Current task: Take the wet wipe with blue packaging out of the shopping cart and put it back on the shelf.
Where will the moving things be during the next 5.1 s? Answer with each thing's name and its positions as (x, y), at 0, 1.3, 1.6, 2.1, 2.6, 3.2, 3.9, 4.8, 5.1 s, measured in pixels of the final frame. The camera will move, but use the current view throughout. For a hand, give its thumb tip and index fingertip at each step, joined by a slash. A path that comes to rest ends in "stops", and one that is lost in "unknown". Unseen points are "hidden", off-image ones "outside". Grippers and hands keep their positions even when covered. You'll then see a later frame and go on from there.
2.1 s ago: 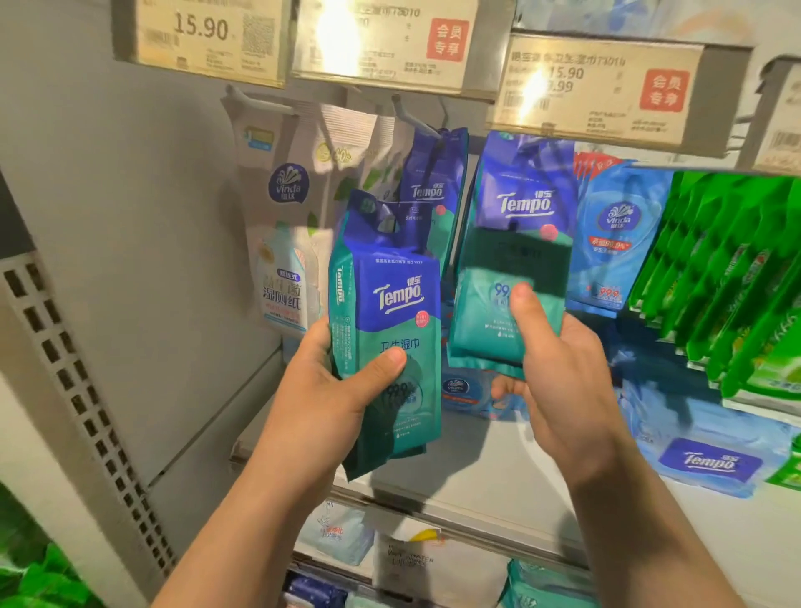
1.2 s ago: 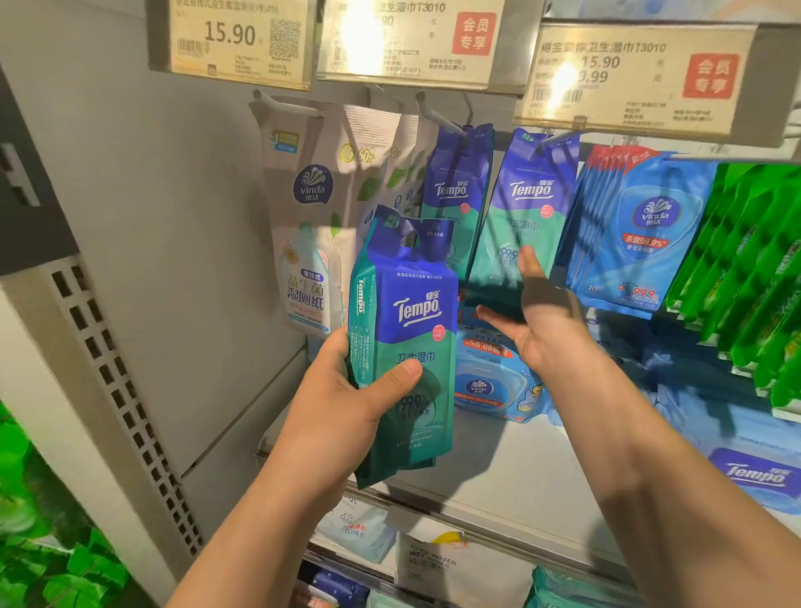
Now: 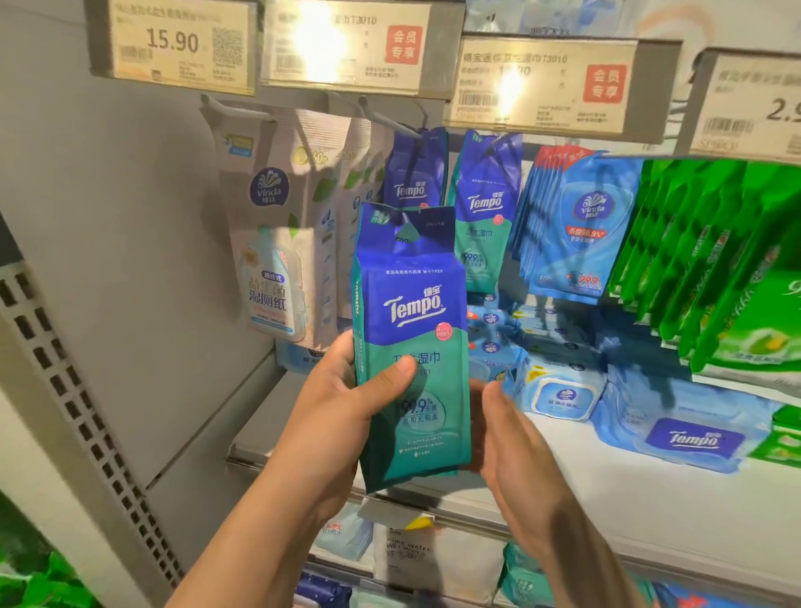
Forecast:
purple and teal Tempo wipes pack: (414, 345) (519, 293) (510, 282) (509, 304) (509, 275) (499, 274) (489, 222) (481, 219) (481, 219)
left hand: (430, 379)/(410, 342) (462, 364)/(465, 290) (461, 348)/(467, 282) (461, 366)/(461, 300) (466, 329)/(469, 277) (451, 350)/(447, 307) (459, 282)/(461, 255) (444, 348)/(430, 324) (411, 434)/(398, 363)
right hand: (480, 373)/(439, 380) (534, 354)/(512, 326) (534, 334)/(504, 324) (523, 370)/(496, 365) (538, 329)/(501, 340) (494, 338)/(482, 345) (489, 263)/(479, 286) (482, 343)/(481, 346) (457, 451)/(498, 427)

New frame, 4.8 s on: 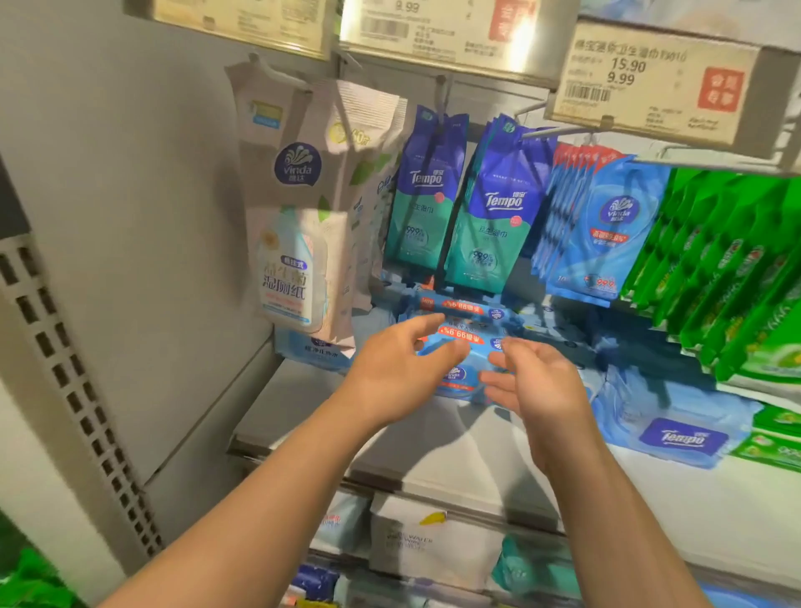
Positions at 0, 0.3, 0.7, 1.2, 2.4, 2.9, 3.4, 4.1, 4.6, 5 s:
left hand: (471, 347)/(448, 319) (444, 436)/(416, 359) (448, 542)/(399, 424) outside unknown
right hand: (501, 342)/(498, 344) (478, 450)/(513, 426) (507, 545)/(544, 517) outside unknown

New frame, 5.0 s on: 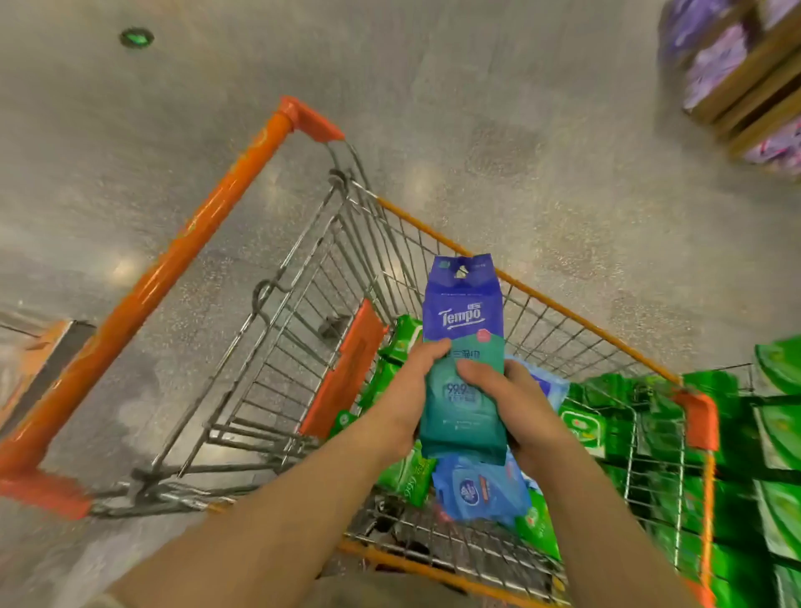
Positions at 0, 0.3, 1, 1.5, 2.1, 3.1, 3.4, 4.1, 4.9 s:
purple and teal Tempo wipes pack: (463, 359) (537, 400) hidden hidden hidden hidden hidden hidden hidden
left hand: (452, 344)/(468, 354) (525, 365)/(535, 363) unknown
right hand: (455, 369)/(461, 359) (535, 397)/(523, 373) unknown

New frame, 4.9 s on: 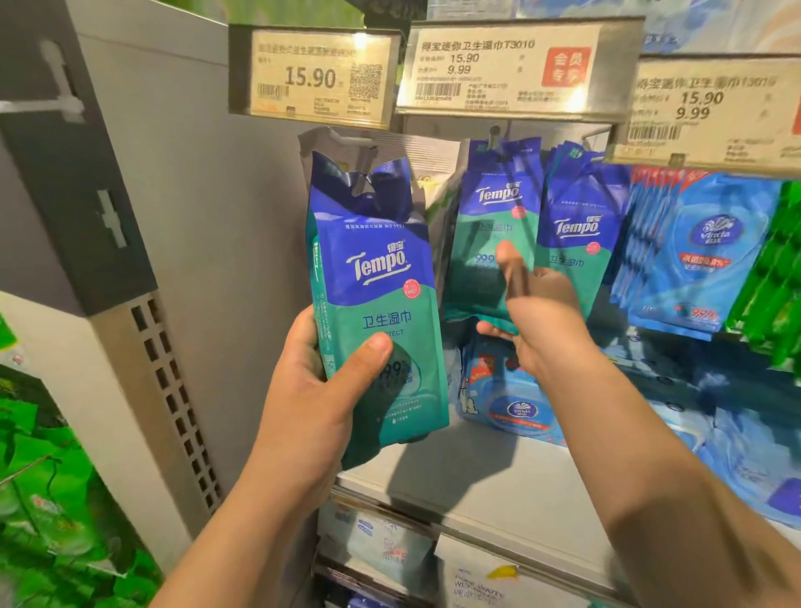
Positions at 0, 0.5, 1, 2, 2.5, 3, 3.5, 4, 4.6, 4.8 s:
purple and teal Tempo wipes pack: (378, 311) (373, 315) (388, 325) (456, 321) (495, 295) (485, 281) (492, 247) (493, 232) (482, 238) (482, 238)
left hand: (382, 347)/(369, 307) (375, 355)/(361, 314) (389, 373)/(376, 326) (435, 423)/(398, 306) (467, 350)/(442, 254) (446, 376)/(455, 337) (462, 321)/(479, 308) (482, 293)/(473, 302) (490, 409)/(460, 385) (505, 464)/(449, 418)
right hand: (502, 241)/(501, 274) (497, 257)/(494, 297) (508, 307)/(493, 323) (476, 437)/(475, 388) (505, 382)/(491, 353) (479, 365)/(483, 358) (499, 286)/(497, 311) (504, 266)/(502, 297) (514, 378)/(507, 398) (508, 445)/(519, 430)

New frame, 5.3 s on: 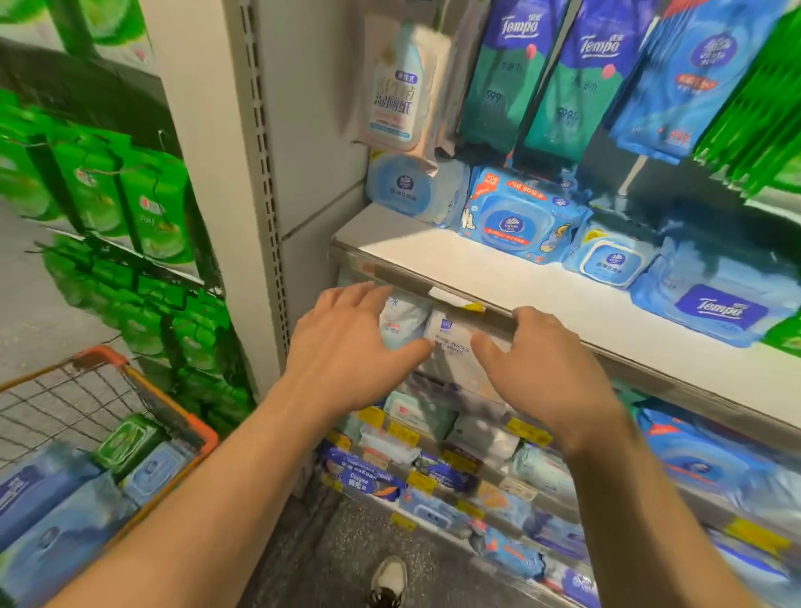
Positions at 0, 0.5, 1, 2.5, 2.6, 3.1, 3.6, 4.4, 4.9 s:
bunch of blue Vinda wipe packets: hidden (67, 597) (67, 597) (67, 597) (67, 597) (67, 597) (73, 595) (97, 595) (104, 606)
left hand: (433, 333)/(392, 279) (470, 484)/(410, 383) outside outside outside outside outside/(2, 588) (23, 601)/(50, 574) (19, 597)/(74, 597)
right hand: (479, 330)/(511, 324) (543, 472)/(582, 445) outside/(408, 579) outside outside outside (46, 579)/(36, 572) (64, 588)/(77, 560) outside/(90, 583)

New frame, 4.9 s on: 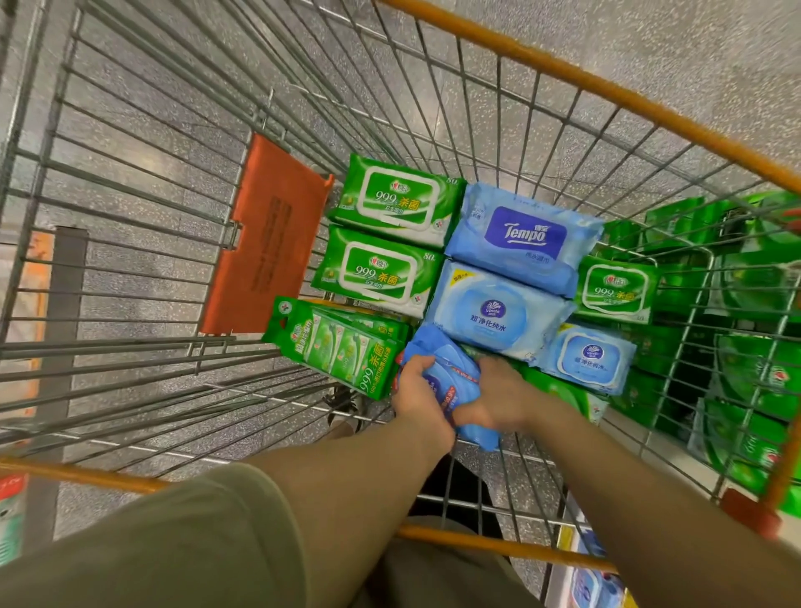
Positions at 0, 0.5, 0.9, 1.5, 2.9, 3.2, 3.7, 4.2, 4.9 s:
bunch of blue Vinda wipe packets: (451, 385) (451, 387) (453, 386) (500, 311) hidden hidden hidden hidden hidden
left hand: (449, 357)/(452, 364) (437, 375)/(445, 363) (460, 357)/(459, 364) (528, 305)/(506, 270) unknown
right hand: (446, 421)/(468, 376) (439, 412)/(457, 382) (443, 410)/(441, 389) (474, 361)/(477, 301) unknown

